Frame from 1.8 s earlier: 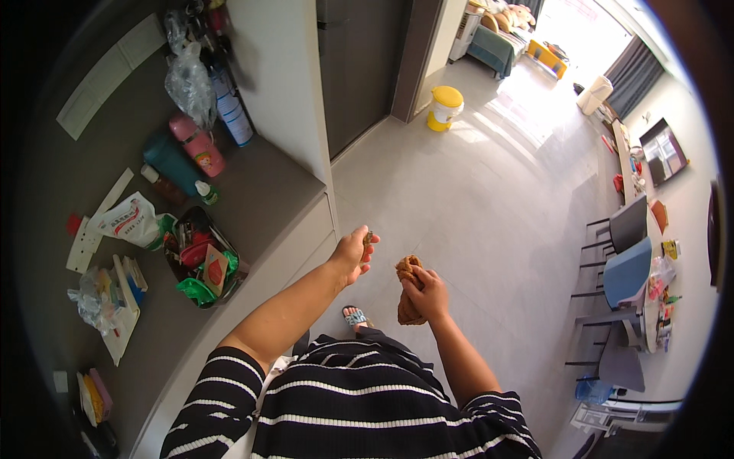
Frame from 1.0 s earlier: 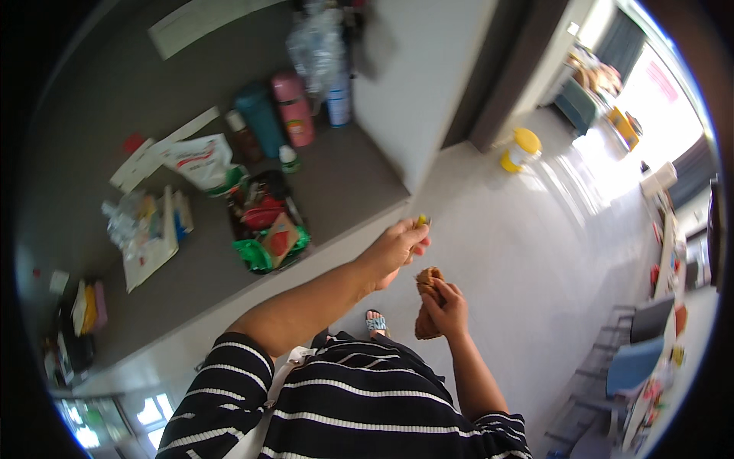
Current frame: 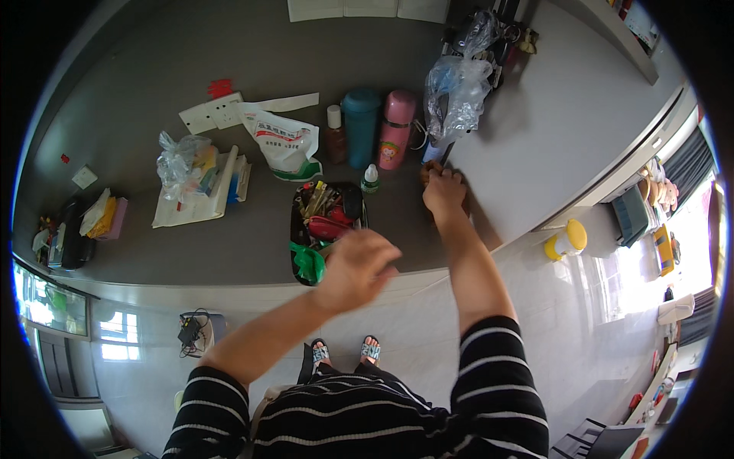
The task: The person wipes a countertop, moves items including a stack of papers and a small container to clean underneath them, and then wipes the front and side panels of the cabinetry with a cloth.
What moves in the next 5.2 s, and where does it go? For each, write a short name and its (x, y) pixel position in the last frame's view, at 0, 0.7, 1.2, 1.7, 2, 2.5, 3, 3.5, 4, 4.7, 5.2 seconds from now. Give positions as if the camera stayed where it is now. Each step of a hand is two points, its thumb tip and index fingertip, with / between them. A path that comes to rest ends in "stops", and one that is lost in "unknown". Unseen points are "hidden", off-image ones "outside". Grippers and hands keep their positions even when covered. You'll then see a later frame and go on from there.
brown cleaning cloth: (434, 174) (448, 195) (414, 193) (387, 271) (434, 224) (345, 226) (332, 186) (364, 302) (398, 300) (386, 292) (376, 277)
black container filled with odds and ends: (327, 224) (327, 224) (327, 224) (327, 224) (329, 231) (243, 248) (247, 247) (290, 244) (422, 211) (432, 195) (432, 195)
yellow smiley-face disc: hidden hidden hidden hidden hidden hidden hidden (245, 239) (245, 239) (248, 236) (386, 184)
left hand: (391, 272)/(394, 252) (411, 313)/(416, 301) (327, 268)/(329, 261) (288, 237)/(278, 231) (300, 237)/(298, 232) (224, 250)/(227, 250) (220, 267)/(226, 262) (257, 271)/(262, 269) (388, 222)/(385, 208) (249, 238)/(242, 226) (386, 183)/(380, 180)
right hand: (431, 184)/(433, 171) (440, 212)/(438, 197) (413, 207)/(413, 193) (390, 294)/(382, 281) (423, 238)/(424, 222) (340, 222)/(342, 205) (327, 201)/(327, 184) (376, 315)/(367, 298) (398, 300)/(395, 270) (389, 287)/(384, 260) (387, 265)/(383, 248)

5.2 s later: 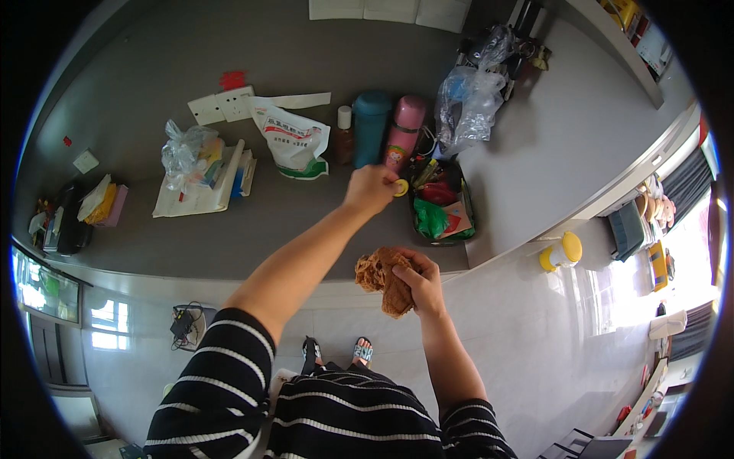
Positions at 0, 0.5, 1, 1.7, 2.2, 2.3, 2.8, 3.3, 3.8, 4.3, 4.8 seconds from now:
brown cleaning cloth: (384, 278) (368, 249) (311, 203) (351, 266) (338, 252) (293, 274) (441, 292) (418, 290) (290, 303) (214, 316) (283, 261)
left hand: (400, 186)/(393, 183) (325, 209)/(320, 208) (274, 242)/(270, 233) (283, 239)/(277, 230) (277, 235)/(275, 230) (268, 236)/(267, 231) (281, 305)/(278, 297) (281, 323)/(275, 312) (242, 359)/(231, 344) (205, 306)/(200, 300) (293, 253)/(268, 249)
right hand: (396, 266)/(393, 250) (368, 242)/(373, 219) (320, 213)/(313, 197) (359, 283)/(351, 263) (342, 280)/(332, 262) (308, 301)/(288, 291) (453, 290)/(463, 277) (432, 288)/(446, 278) (283, 300)/(298, 281) (253, 313)/(251, 276) (343, 231)/(343, 210)

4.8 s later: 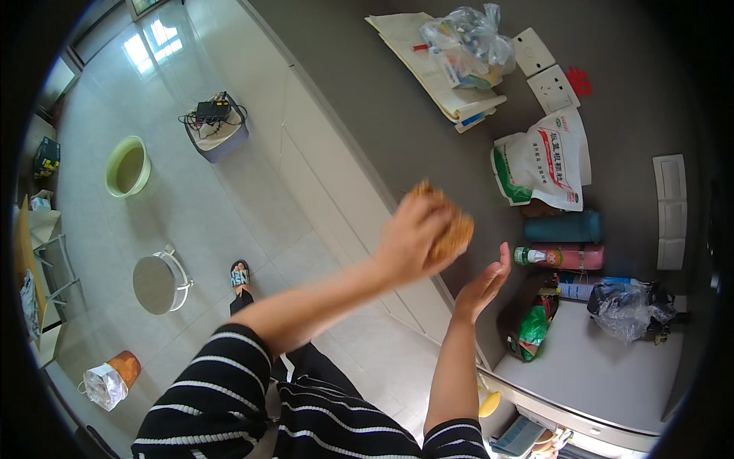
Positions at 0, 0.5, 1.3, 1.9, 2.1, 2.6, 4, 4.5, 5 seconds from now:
brown cleaning cloth: (445, 227) (370, 104) (368, 231) (390, 260) (363, 218) (388, 257) (378, 238) (337, 200) (313, 121)
left hand: (460, 234)/(452, 204) (389, 133)/(374, 113) (366, 214)/(359, 207) (369, 225)/(370, 230) (349, 193)/(356, 202) (399, 247)/(386, 235) (362, 212)/(361, 215) (316, 174)/(327, 182) (297, 99)/(301, 108)
right hand: (493, 262)/(499, 244) (470, 250)/(488, 239) (472, 250)/(488, 241) (472, 251)/(486, 240) (475, 252)/(488, 240) (472, 250)/(486, 237) (472, 252)/(486, 239) (470, 252)/(486, 240) (462, 248)/(482, 235)

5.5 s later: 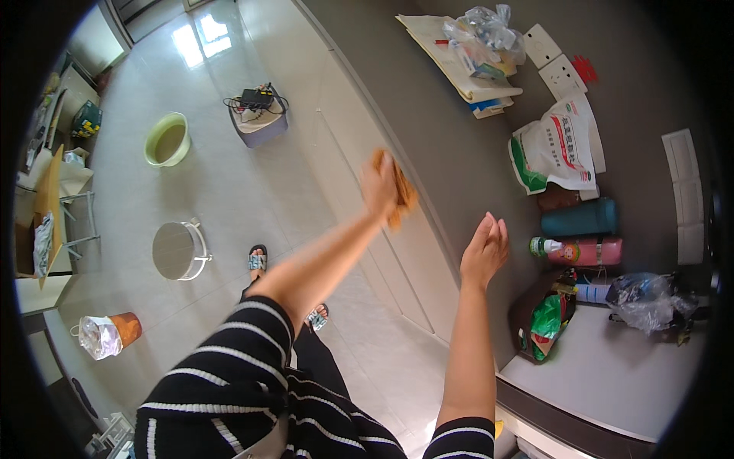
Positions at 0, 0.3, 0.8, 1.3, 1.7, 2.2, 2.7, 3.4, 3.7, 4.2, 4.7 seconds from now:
brown cleaning cloth: (399, 190) (405, 164) (341, 73) (373, 96) (332, 58) (337, 58) (438, 255) (460, 322) (421, 220) (468, 319) (470, 337)
left hand: (383, 157)/(384, 166) (408, 155)/(403, 157) (347, 61)/(336, 64) (375, 98)/(366, 81) (365, 66)/(359, 60) (353, 71)/(350, 61) (446, 247)/(433, 233) (465, 327)/(461, 306) (420, 216)/(408, 208) (477, 313)/(467, 299) (482, 329)/(471, 318)
right hand: (480, 220)/(489, 214) (478, 216)/(483, 211) (474, 222)/(486, 218) (474, 227)/(491, 220) (470, 225)/(489, 218) (468, 223)/(488, 216) (478, 222)/(493, 214) (534, 259)/(509, 236) (505, 404)/(508, 359) (510, 436)/(519, 405) (501, 374)/(504, 357)

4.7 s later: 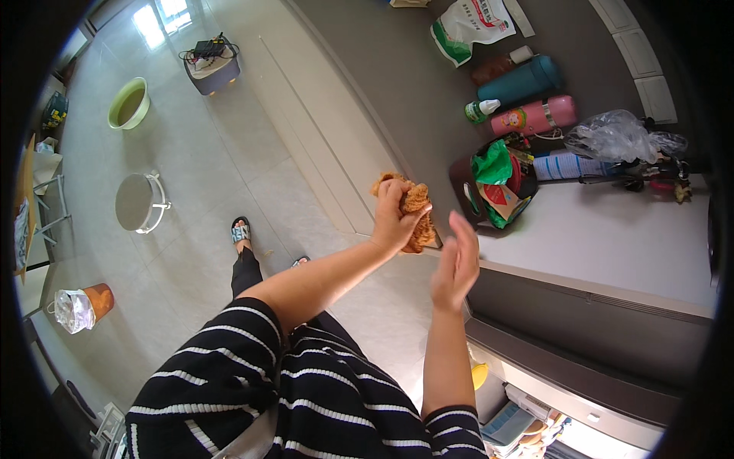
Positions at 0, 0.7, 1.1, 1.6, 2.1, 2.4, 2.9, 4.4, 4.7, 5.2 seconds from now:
brown cleaning cloth: (413, 212) (382, 159) (408, 242) (381, 252) (408, 258) (364, 177) (412, 227) (408, 221) (365, 209) (418, 242)
left hand: (425, 203)/(410, 187) (391, 143)/(372, 135) (423, 247)/(416, 226) (390, 230)/(395, 229) (411, 173)/(431, 152) (413, 162)/(428, 156) (409, 162)/(425, 158) (414, 163)/(425, 159) (410, 159)/(419, 154) (413, 165)/(425, 159)
right hand: (451, 242)/(453, 222) (440, 206)/(443, 191) (447, 208)/(446, 192) (377, 266)/(407, 236) (423, 261)/(423, 271) (372, 181)/(388, 194) (408, 220)/(426, 237) (401, 211)/(415, 225) (364, 214)/(373, 221) (429, 239)/(422, 244)

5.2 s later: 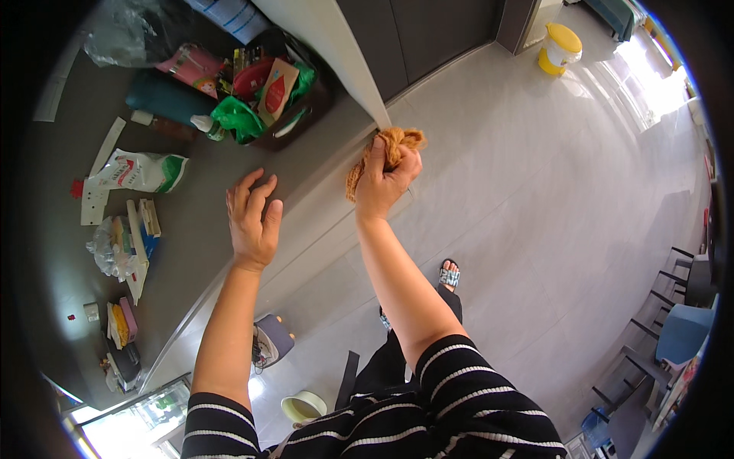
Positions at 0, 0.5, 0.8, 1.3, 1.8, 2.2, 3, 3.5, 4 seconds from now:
brown cleaning cloth: (383, 155) (371, 164) (371, 165) (375, 175) (350, 208) (392, 183) (337, 202) (380, 163) (276, 261)
left hand: (280, 200)/(275, 182) (286, 202)/(277, 180) (288, 204)/(278, 180) (289, 205)/(279, 180) (288, 206)/(277, 179) (289, 205)/(279, 177) (227, 249)/(226, 221) (230, 257)/(215, 222) (220, 263)/(208, 225)
right hand: (376, 143)/(386, 148) (378, 147)/(390, 142) (383, 149)/(390, 145) (388, 143)/(388, 145) (366, 187)/(368, 187) (419, 164)/(415, 167) (348, 191)/(358, 185) (357, 172)/(385, 156) (275, 268)/(280, 251)

